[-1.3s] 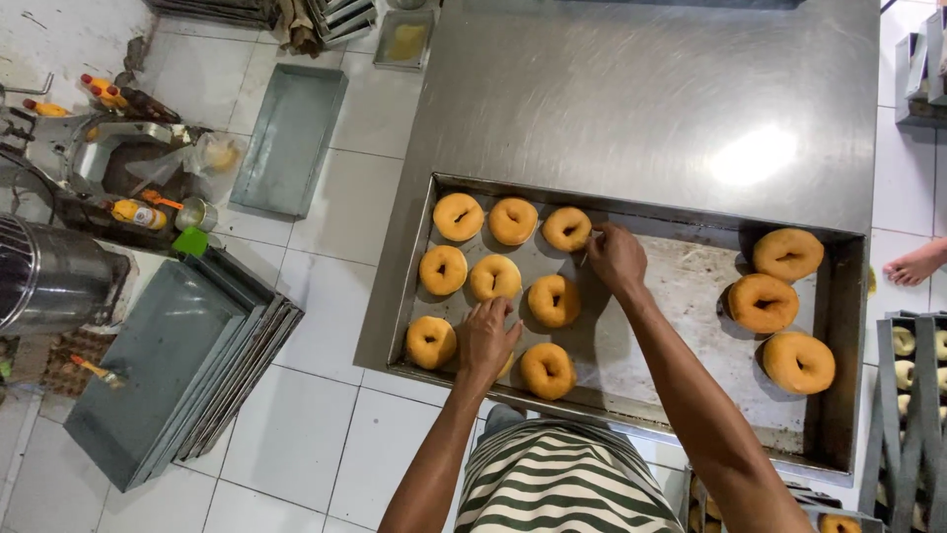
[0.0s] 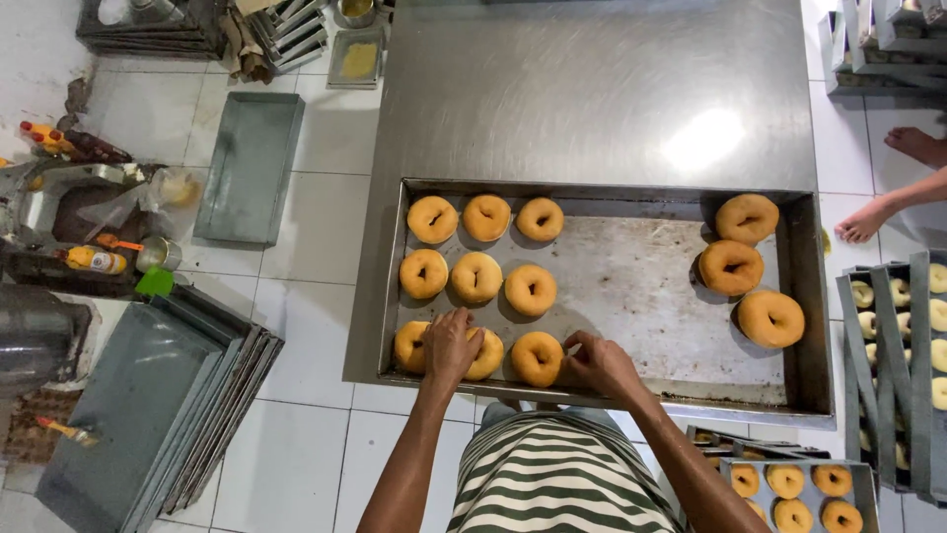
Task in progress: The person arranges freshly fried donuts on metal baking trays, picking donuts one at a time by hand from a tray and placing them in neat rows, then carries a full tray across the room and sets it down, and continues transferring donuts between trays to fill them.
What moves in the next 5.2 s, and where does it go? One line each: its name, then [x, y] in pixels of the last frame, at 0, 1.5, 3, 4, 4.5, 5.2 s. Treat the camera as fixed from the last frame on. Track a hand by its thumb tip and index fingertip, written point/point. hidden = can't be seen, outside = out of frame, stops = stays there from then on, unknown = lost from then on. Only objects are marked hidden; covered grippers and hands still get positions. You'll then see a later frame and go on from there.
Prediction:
dark golden fried donut: [729, 266] [729, 266] [706, 279] [648, 313] [641, 309] [630, 329]
left hand: [482, 330]/[469, 322] [483, 334]/[468, 325] [531, 327]/[522, 319] [610, 315]/[599, 308] [617, 305]/[612, 291] [598, 323]/[594, 318]
right hand: [567, 359]/[569, 347] [683, 298]/[689, 296] [677, 301]/[711, 283] [681, 306]/[687, 298] [666, 305]/[665, 295] [655, 334]/[657, 322]

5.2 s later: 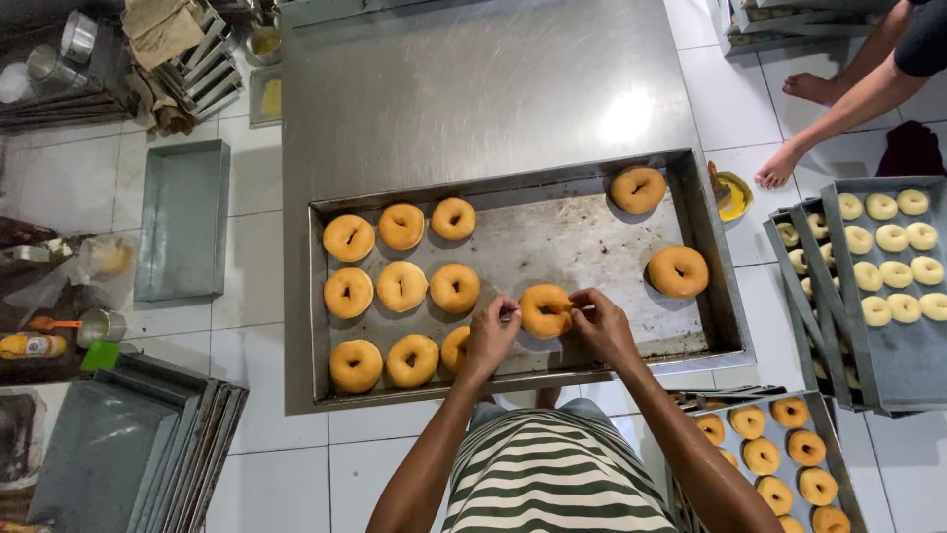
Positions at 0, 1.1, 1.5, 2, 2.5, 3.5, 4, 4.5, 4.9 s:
dark golden fried donut: [545, 311] [537, 342] stops
large golden fried donut: [678, 271] [678, 271] [678, 271] [678, 273] [671, 272] [547, 287] [549, 283] [532, 278] [521, 280]
left hand: [519, 311]/[515, 307] [508, 324]/[510, 322] [508, 328]/[509, 321] [503, 328]/[505, 319] [504, 329]/[504, 320] [506, 330]/[507, 326] [516, 307]/[514, 281] [513, 305]/[507, 277] [507, 313]/[496, 285]
right hand: [572, 312]/[574, 299] [558, 329]/[557, 322] [580, 318]/[580, 312] [683, 277]/[691, 266] [662, 283]/[667, 273] [543, 310]/[539, 294] [587, 281]/[587, 270] [564, 281]/[563, 265] [555, 279]/[553, 263]

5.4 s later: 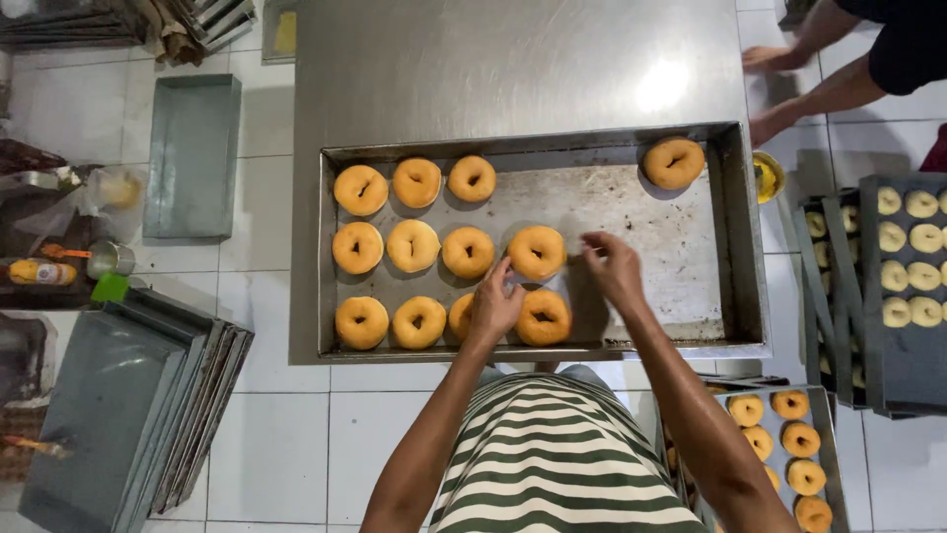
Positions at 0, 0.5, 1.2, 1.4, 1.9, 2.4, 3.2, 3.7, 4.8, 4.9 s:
golden fried donut: [673, 163] [671, 166] [608, 182] [584, 187] [585, 187] [571, 187] [537, 188] [529, 191] stops
blue-gray metal tray of piled donuts: hidden hidden [501, 27] [501, 27] [501, 27] [501, 27] [501, 27] [521, 45] [535, 53] [535, 56]
left hand: [520, 286]/[508, 258] [517, 292]/[505, 262] [514, 292]/[503, 261] [513, 292]/[501, 261] [502, 293]/[496, 266] [499, 296]/[496, 270] [496, 295]/[492, 269] [494, 293]/[492, 268] [489, 285]/[487, 263] [490, 284]/[488, 262]
right hand: [585, 247]/[584, 236] [660, 198]/[667, 169] [610, 224]/[614, 198] [592, 231]/[593, 202] [618, 193]/[626, 184] [596, 194]/[605, 186] [562, 201]/[572, 195] [567, 139]/[558, 110] [554, 143]/[556, 139] [553, 147]/[556, 143]

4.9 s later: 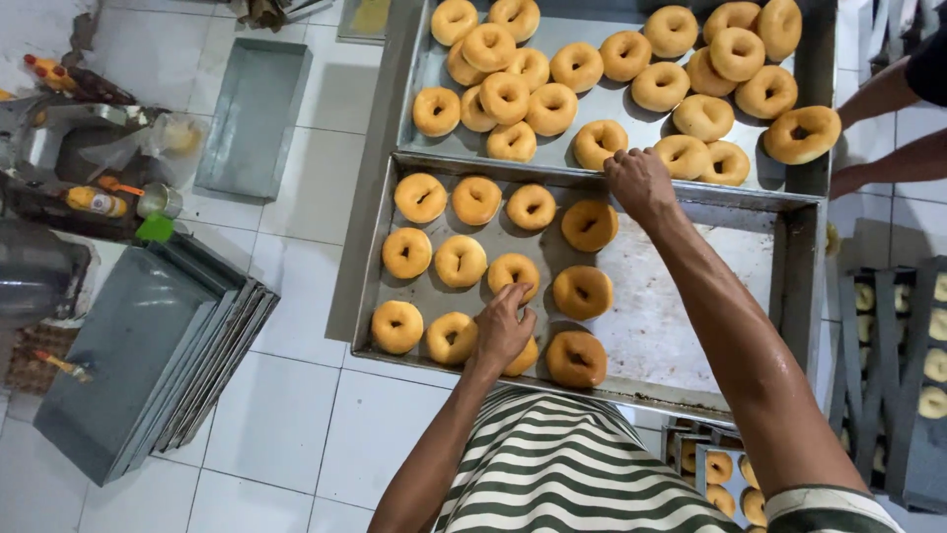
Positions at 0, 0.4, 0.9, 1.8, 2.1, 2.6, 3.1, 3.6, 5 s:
pale golden fried donut: [681, 158] [681, 158] [681, 158] [681, 158] [681, 158] [681, 158] [765, 103] [749, 109] [702, 211]
left hand: [528, 307]/[529, 284] [533, 301]/[532, 279] [532, 301]/[533, 279] [537, 310]/[541, 287] [550, 310]/[553, 287] [632, 209]/[631, 190] [641, 161]/[634, 156] [640, 160]/[633, 153] [579, 242]/[568, 230]
right hand: [614, 177]/[616, 173] [612, 184]/[614, 179] [611, 203]/[612, 182] [708, 183]/[712, 179] [810, 171]/[832, 164] [780, 146]/[783, 143] [698, 161]/[702, 156] [700, 163]/[701, 158] [629, 255]/[638, 235]

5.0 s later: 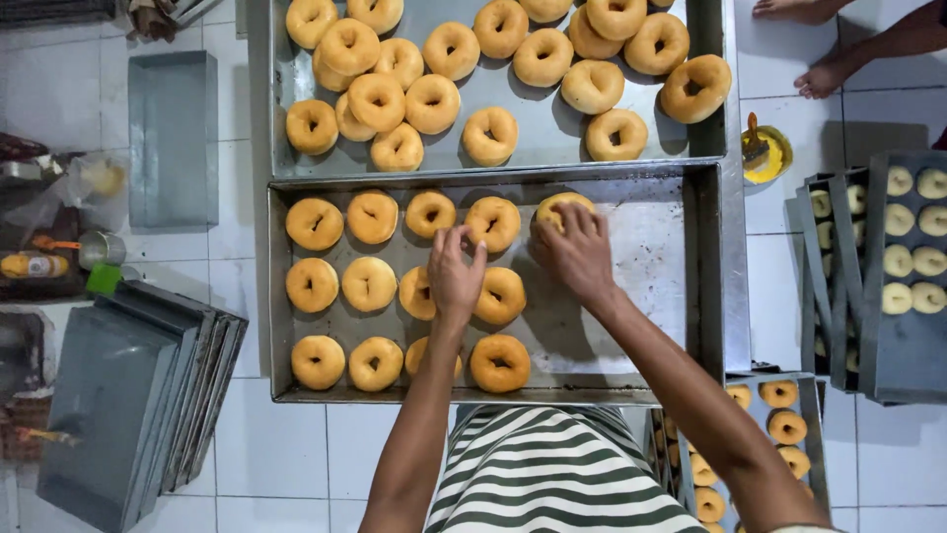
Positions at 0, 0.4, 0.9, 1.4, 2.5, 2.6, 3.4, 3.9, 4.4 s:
large golden fried donut: [499, 295] [499, 295] [499, 295] [499, 295] [499, 295] [499, 295] [533, 266] [640, 259] [659, 251]
golden fried donut: [493, 224] [493, 224] [493, 224] [524, 218] [600, 191] stops
pale golden fried donut: [564, 215] [611, 210] [665, 203] [667, 193] stops
left hand: [483, 244]/[470, 234] [483, 249]/[469, 232] [484, 247]/[468, 229] [507, 233]/[496, 215] [492, 240]/[482, 224] [488, 243]/[478, 228] [513, 266]/[503, 257] [615, 275]/[608, 260] [516, 274]/[513, 261]
right hand: [539, 245]/[543, 224] [588, 232]/[588, 203] [637, 210]/[649, 187] [543, 233]/[549, 222] [566, 215]/[570, 195] [574, 215]/[572, 193] [555, 279]/[564, 258] [646, 273]/[667, 250] [634, 274]/[649, 251]

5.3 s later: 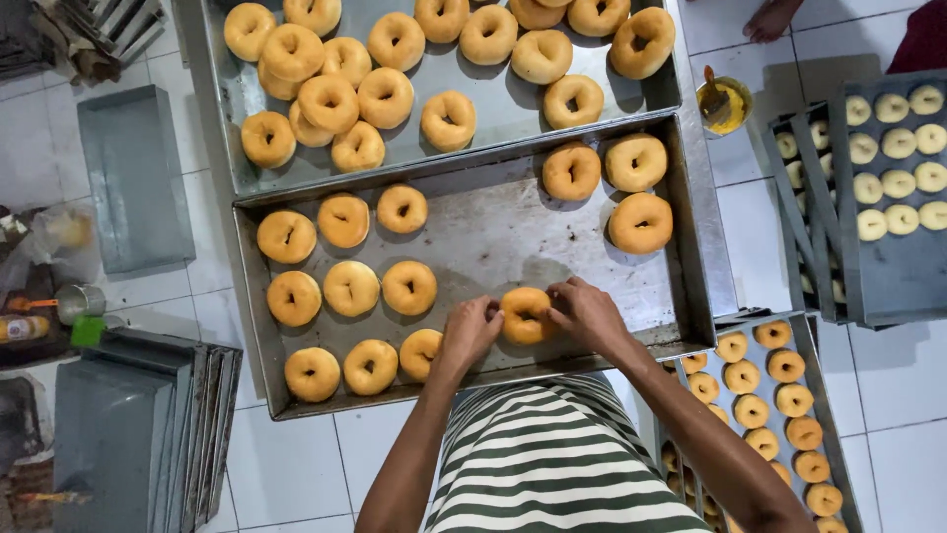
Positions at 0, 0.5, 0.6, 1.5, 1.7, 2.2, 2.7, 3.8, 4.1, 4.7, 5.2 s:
dark golden fried donut: [527, 315] [531, 281] [531, 281] [570, 254] [570, 249] [574, 232] stops
left hand: [502, 312]/[495, 305] [498, 302]/[501, 286] [498, 304]/[501, 289] [541, 274]/[534, 242] [538, 275]/[535, 238] [549, 260]/[542, 239] [556, 262]/[549, 240] [413, 333]/[402, 324] [418, 312]/[404, 298] [416, 309]/[403, 294] [411, 298]/[402, 286]
right hand: [550, 313]/[550, 293] [560, 296]/[559, 278] [562, 299]/[561, 276] [592, 281]/[594, 247] [591, 274]/[597, 245] [587, 276]/[595, 258] [622, 262]/[629, 237] [468, 330]/[451, 313] [449, 294]/[447, 275] [481, 237]/[485, 234] [480, 120]/[478, 111]

